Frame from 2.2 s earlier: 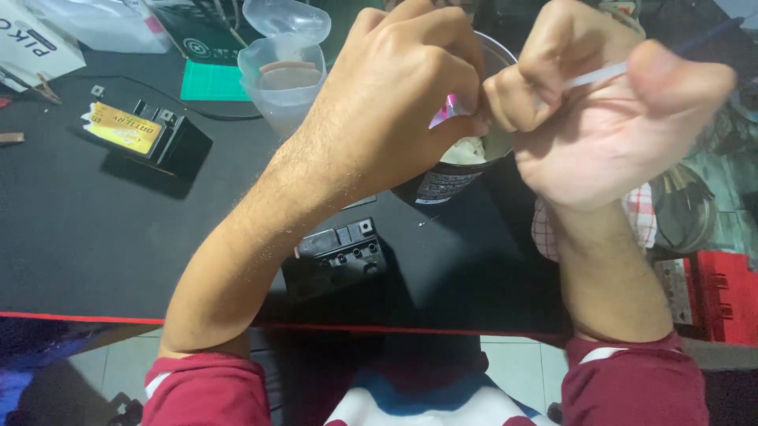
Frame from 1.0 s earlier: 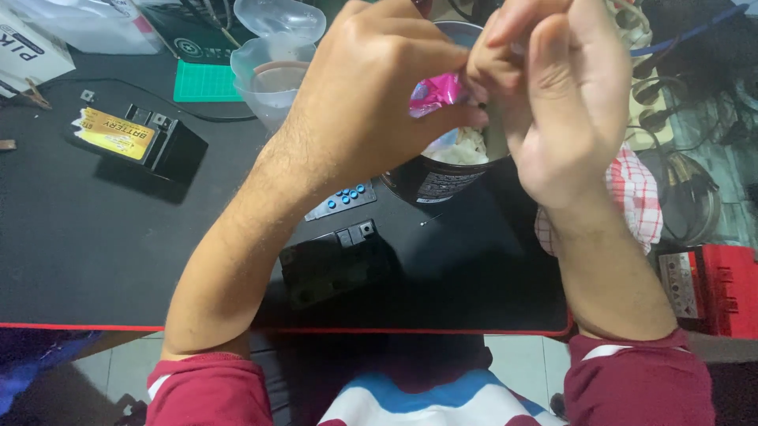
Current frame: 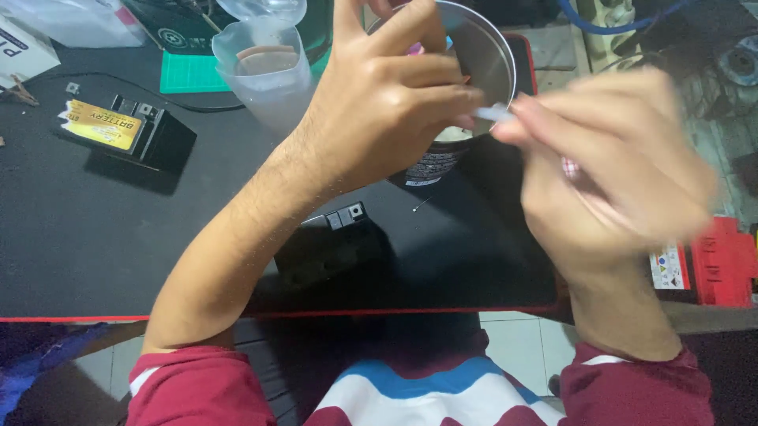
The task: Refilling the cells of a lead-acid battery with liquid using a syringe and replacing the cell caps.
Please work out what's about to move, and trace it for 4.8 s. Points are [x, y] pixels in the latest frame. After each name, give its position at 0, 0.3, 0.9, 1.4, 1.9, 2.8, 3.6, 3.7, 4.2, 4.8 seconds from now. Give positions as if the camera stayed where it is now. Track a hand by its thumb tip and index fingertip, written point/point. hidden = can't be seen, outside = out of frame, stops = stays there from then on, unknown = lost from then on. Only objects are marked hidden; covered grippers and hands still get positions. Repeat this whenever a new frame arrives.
small clear plastic syringe: [488, 114] [490, 126] [502, 141] [494, 144] [482, 160] [495, 163] [206, 296] hidden hidden hidden
left hand: [488, 87]/[469, 108] [476, 77]/[466, 118] [485, 86]/[485, 124] [476, 85]/[472, 120] [482, 111]/[475, 133] [489, 138]/[497, 136] [176, 294]/[232, 308] [209, 270]/[248, 287] [291, 232]/[321, 238] [318, 223]/[350, 236]
right hand: [537, 93]/[523, 116] [512, 112]/[506, 143] [533, 144]/[520, 174] [537, 178]/[535, 188] [522, 212]/[530, 213] [500, 196]/[536, 178] [382, 219]/[379, 215] [380, 222]/[376, 209] [385, 236]/[375, 212] [394, 231]/[385, 209]

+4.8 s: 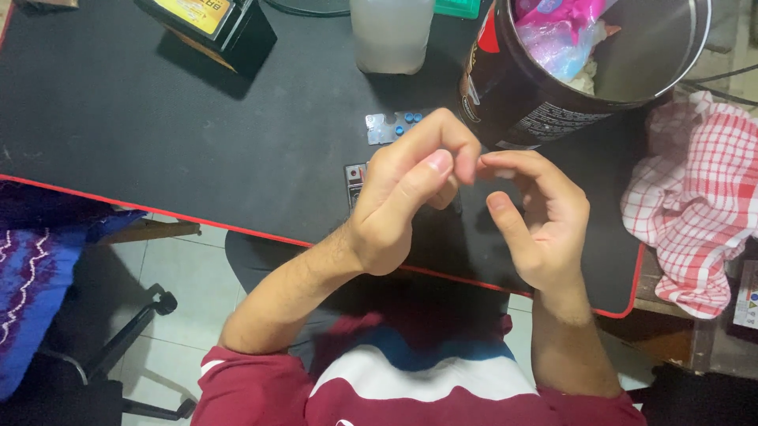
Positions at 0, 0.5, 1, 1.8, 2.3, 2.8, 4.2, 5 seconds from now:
left hand: [442, 158]/[462, 183] [476, 149]/[493, 177] [474, 166]/[449, 171] [456, 162]/[449, 171] [441, 137]/[446, 156] [434, 105]/[443, 144] [440, 95]/[449, 130] [456, 111]/[439, 151]
right hand: [492, 191]/[485, 163] [490, 193]/[489, 163] [473, 195]/[468, 169] [457, 176]/[438, 179] [449, 183]/[463, 186] [448, 176]/[479, 183] [453, 169]/[467, 183] [459, 175]/[458, 187]

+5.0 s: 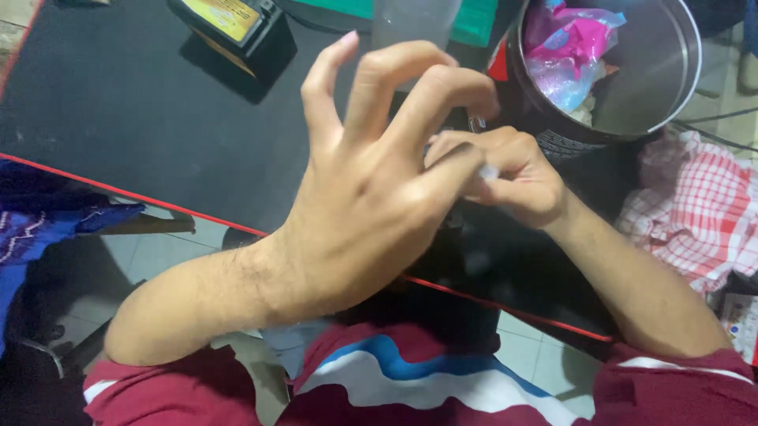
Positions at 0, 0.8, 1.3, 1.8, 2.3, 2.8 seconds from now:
left hand: [474, 131]/[455, 166] [483, 140]/[460, 172] [460, 135]/[457, 159] [474, 142]/[443, 184] [458, 146]/[454, 164] [467, 150]/[464, 163]
right hand: [467, 191]/[464, 203] [466, 189]/[453, 198] [460, 186]/[452, 206] [454, 187]/[466, 204] [462, 190]/[439, 194] [461, 189]/[450, 207]

